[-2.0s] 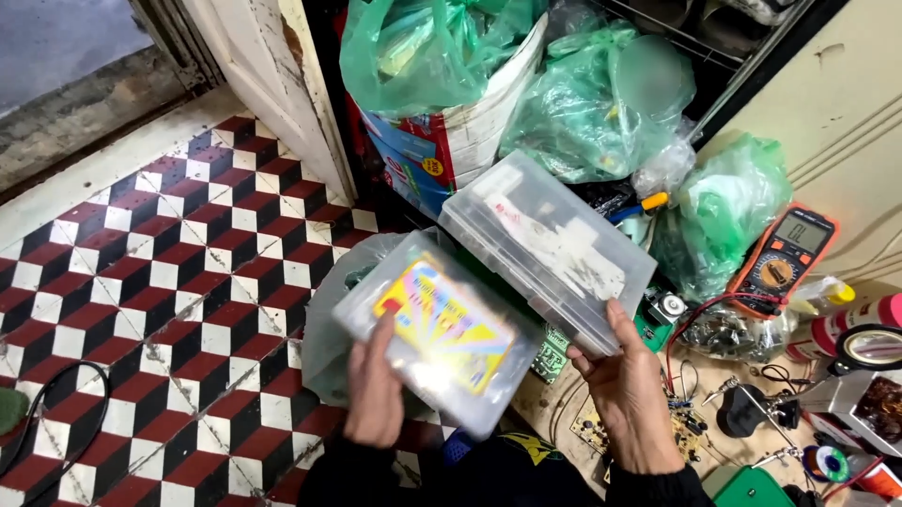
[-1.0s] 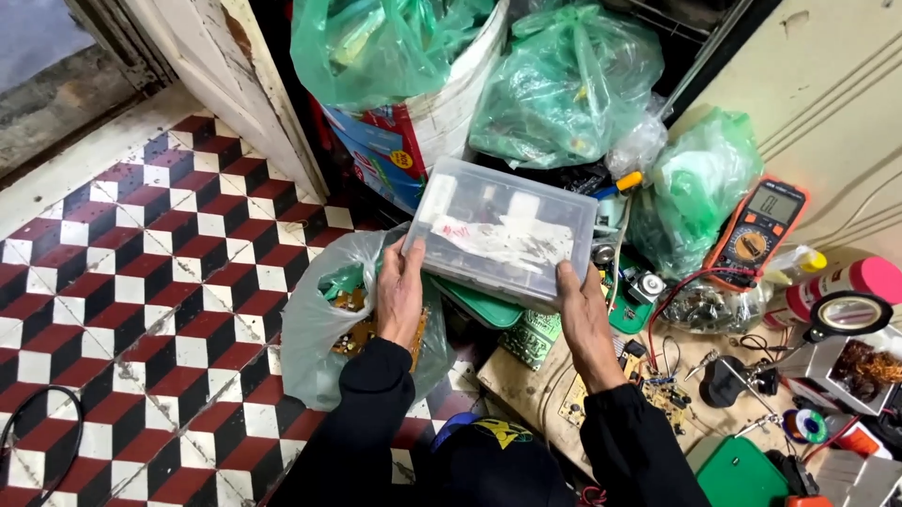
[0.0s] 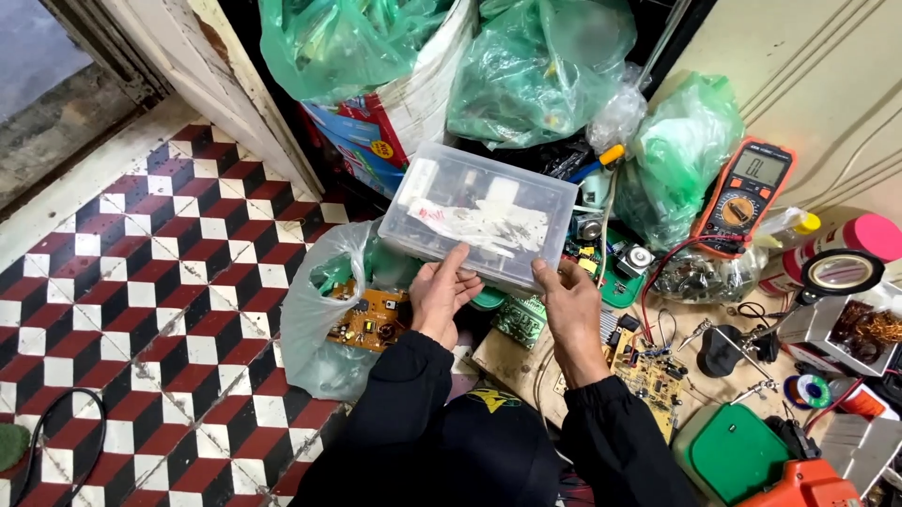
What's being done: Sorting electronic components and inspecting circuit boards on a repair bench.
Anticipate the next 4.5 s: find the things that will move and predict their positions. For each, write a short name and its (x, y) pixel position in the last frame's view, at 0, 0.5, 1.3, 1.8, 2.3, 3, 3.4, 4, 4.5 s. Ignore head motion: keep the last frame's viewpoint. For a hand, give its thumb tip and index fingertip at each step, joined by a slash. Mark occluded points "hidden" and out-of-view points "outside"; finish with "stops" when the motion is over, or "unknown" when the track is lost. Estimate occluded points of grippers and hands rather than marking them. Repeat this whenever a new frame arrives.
clear plastic compartment box with hinged lid: (479, 218) (467, 233) (487, 214) (493, 207) (509, 223) (500, 214) (490, 212) (493, 213) (497, 219)
left hand: (466, 247)/(454, 271) (462, 207)/(451, 234) (388, 220)/(390, 204) (425, 221)/(410, 193) (500, 143)/(515, 97) (457, 150)/(465, 103) (392, 193)/(401, 173) (463, 265)/(470, 237) (501, 251)/(488, 221)
right hand: (533, 260)/(550, 263) (523, 261)/(564, 219) (627, 105)/(627, 125) (654, 269)/(658, 246) (569, 322)/(574, 291) (570, 294)/(579, 261) (595, 204)/(615, 152) (562, 216)/(601, 173) (564, 229)/(591, 191)

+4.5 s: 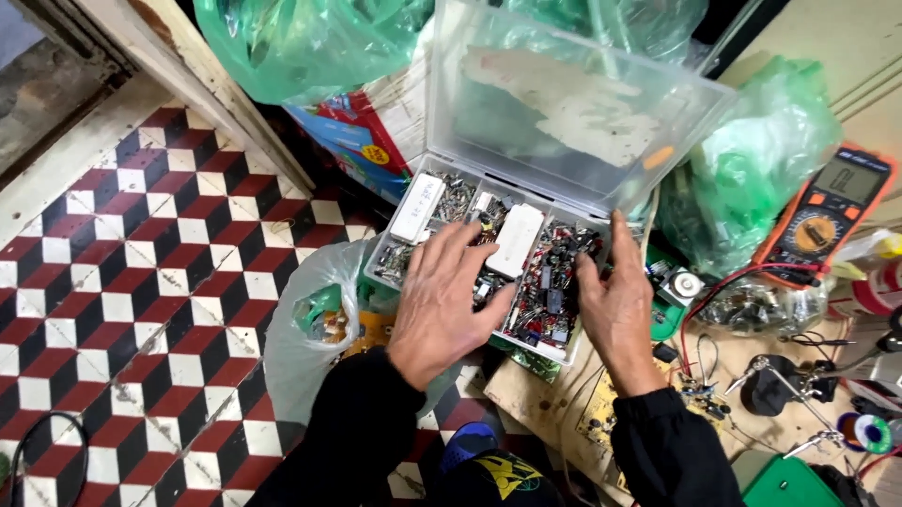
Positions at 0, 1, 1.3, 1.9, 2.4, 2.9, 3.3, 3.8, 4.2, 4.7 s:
small white rectangular box: (516, 239) (472, 220) (476, 219) (484, 223) (504, 242) (512, 242) (523, 242) (517, 246) stops
left hand: (510, 288)/(494, 249) (468, 241)/(443, 222) (472, 241)/(446, 221) (479, 245)/(454, 225) (502, 268)/(489, 233) (511, 317)/(528, 314) (517, 319)/(536, 282) (513, 322)/(525, 283) (524, 334)/(528, 321) (513, 315)/(528, 289)
right hand: (585, 256)/(619, 209) (579, 257)/(611, 210) (578, 257)/(610, 211) (569, 255)/(608, 212) (546, 290)/(608, 227) (627, 277)/(638, 249) (599, 346)/(591, 307) (557, 332)/(559, 292) (576, 341)/(569, 309) (573, 326)/(565, 298)

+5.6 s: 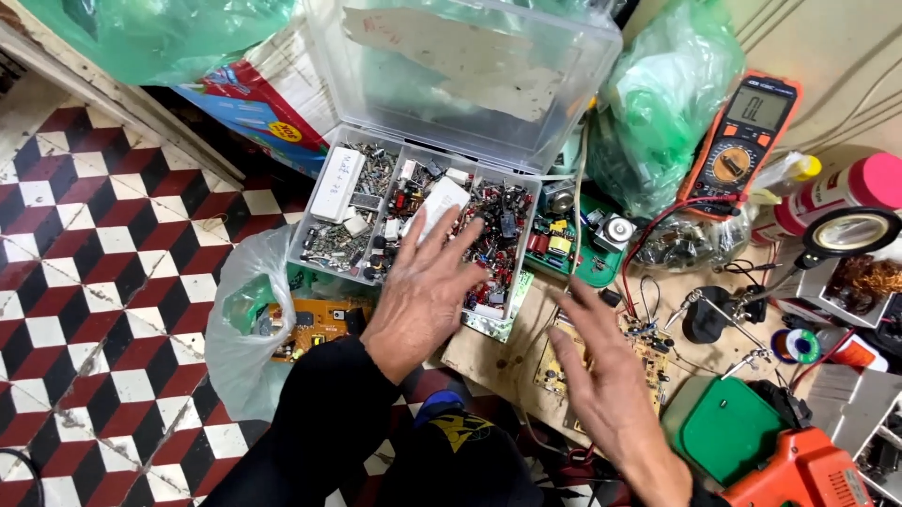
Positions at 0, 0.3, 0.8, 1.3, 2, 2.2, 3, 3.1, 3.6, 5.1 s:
small white rectangular box: (440, 207) (447, 207) (446, 204) (449, 202) (431, 212) (435, 211) (434, 209) (434, 213) (422, 219) (419, 220)
left hand: (455, 285)/(474, 285) (456, 284)/(471, 276) (459, 276)/(470, 264) (459, 261)/(464, 249) (496, 255)/(509, 214) (484, 278)/(496, 248) (478, 246)/(496, 218) (475, 254)/(494, 227) (488, 258)/(506, 227) (478, 244)/(493, 208)
right hand: (552, 336)/(546, 290) (512, 359)/(501, 313) (503, 357)/(501, 309) (501, 356)/(500, 309) (499, 357)/(498, 304) (497, 355)/(500, 307) (500, 357)/(503, 308) (501, 355)/(505, 306) (514, 359)/(505, 307) (612, 406)/(589, 394)

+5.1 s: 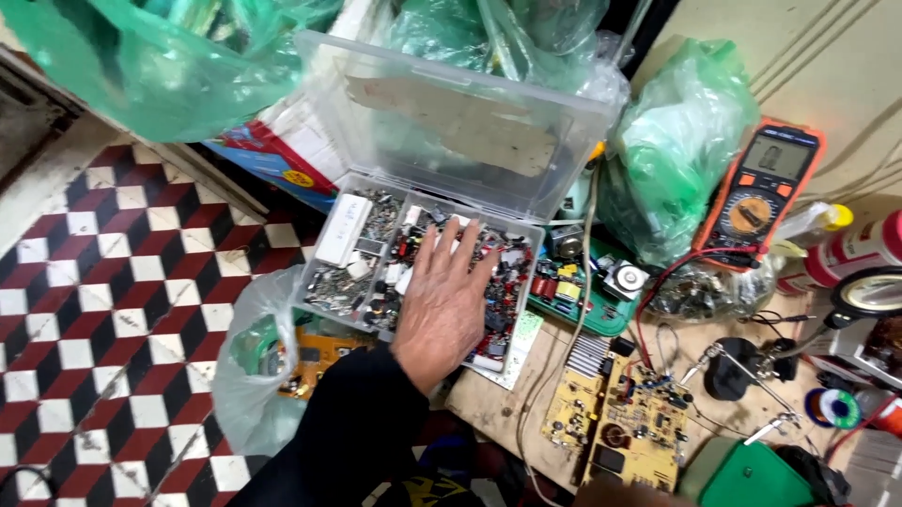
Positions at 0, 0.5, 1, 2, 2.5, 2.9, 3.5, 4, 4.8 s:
small white rectangular box: (420, 268) (429, 257) (447, 254) (421, 276) (421, 276) (421, 276) (421, 276) (421, 276) hidden
left hand: (477, 293)/(493, 258) (466, 295)/(483, 282) (457, 296)/(475, 273) (428, 362)/(417, 326) (429, 363)/(416, 327) (429, 363)/(415, 328) (428, 362)/(415, 327) (427, 360)/(416, 326) (480, 158)/(472, 79)
right hand: (598, 490)/(575, 474) outside/(732, 481) unknown

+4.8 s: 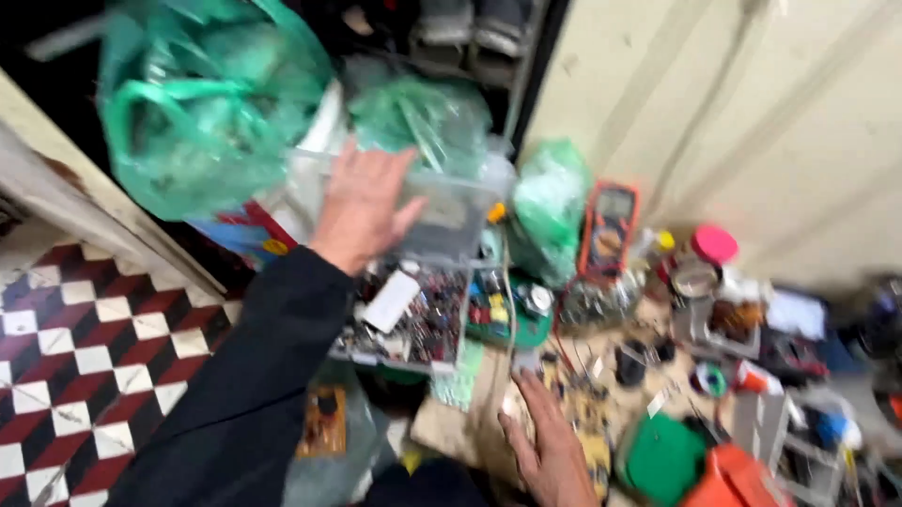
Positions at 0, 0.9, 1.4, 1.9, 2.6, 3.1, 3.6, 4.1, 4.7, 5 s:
clear plastic compartment box with hinged lid: (402, 289) (367, 287) (381, 280) (403, 287) stops
small white divided tray of components: (786, 453) (786, 453) (786, 453) (786, 453) (786, 453) (786, 453) (786, 453) (815, 435) outside outside
left hand: (424, 198)/(413, 148) (369, 353)/(379, 315) (405, 341)/(405, 312) (539, 360)/(543, 334) (562, 355)/(558, 341) (575, 382)/(575, 356) (554, 383)/(556, 355) (566, 424)/(570, 389) (556, 419)/(563, 386) (554, 416)/(561, 387)
right hand: (503, 418)/(513, 377) (442, 330)/(452, 334) (624, 418)/(622, 392) (716, 474)/(705, 440) (695, 430)/(682, 407) (696, 361)/(709, 353) (722, 374)/(734, 365) (769, 427)/(862, 444) (883, 468)/outside outside

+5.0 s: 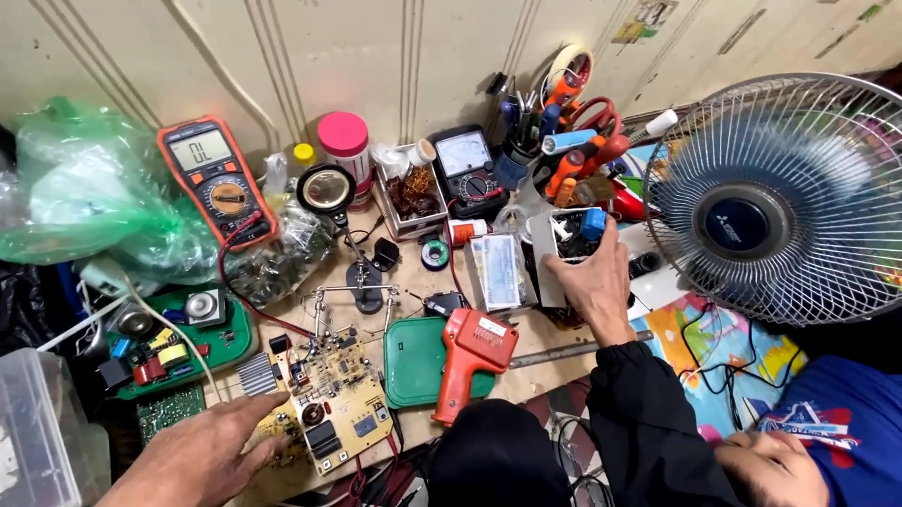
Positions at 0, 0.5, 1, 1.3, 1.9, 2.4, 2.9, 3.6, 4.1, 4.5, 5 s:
small white divided tray of components: (571, 246) (591, 255) (595, 301) (565, 332) (578, 313) (587, 284) stops
bunch of banknotes: (498, 270) (498, 270) (502, 252) (503, 257) (508, 271) (496, 239) (506, 249) (483, 236) (435, 239) stops
small clear plastic bag: hidden hidden (544, 189) (544, 189) (544, 189) (544, 189) (544, 189) (544, 189) (508, 219) (515, 201) (516, 226)
left hand: (276, 441)/(279, 397) (383, 345)/(386, 322) (500, 283)/(505, 258) (492, 275)/(513, 257) (504, 254)/(506, 251) (481, 259)/(500, 249) (461, 261)/(466, 229) (476, 253)/(484, 267) (430, 257)/(435, 267) (431, 256)/(438, 263) (434, 254)/(440, 259)
right hand: (546, 258)/(610, 216) (558, 267)/(620, 224) (560, 345)/(620, 296) (531, 378)/(582, 326) (546, 364)/(593, 323) (484, 284)/(492, 263) (522, 267)/(520, 262) (499, 277)/(498, 260) (497, 258)/(509, 242) (505, 233)/(506, 231) (512, 236)/(515, 231)

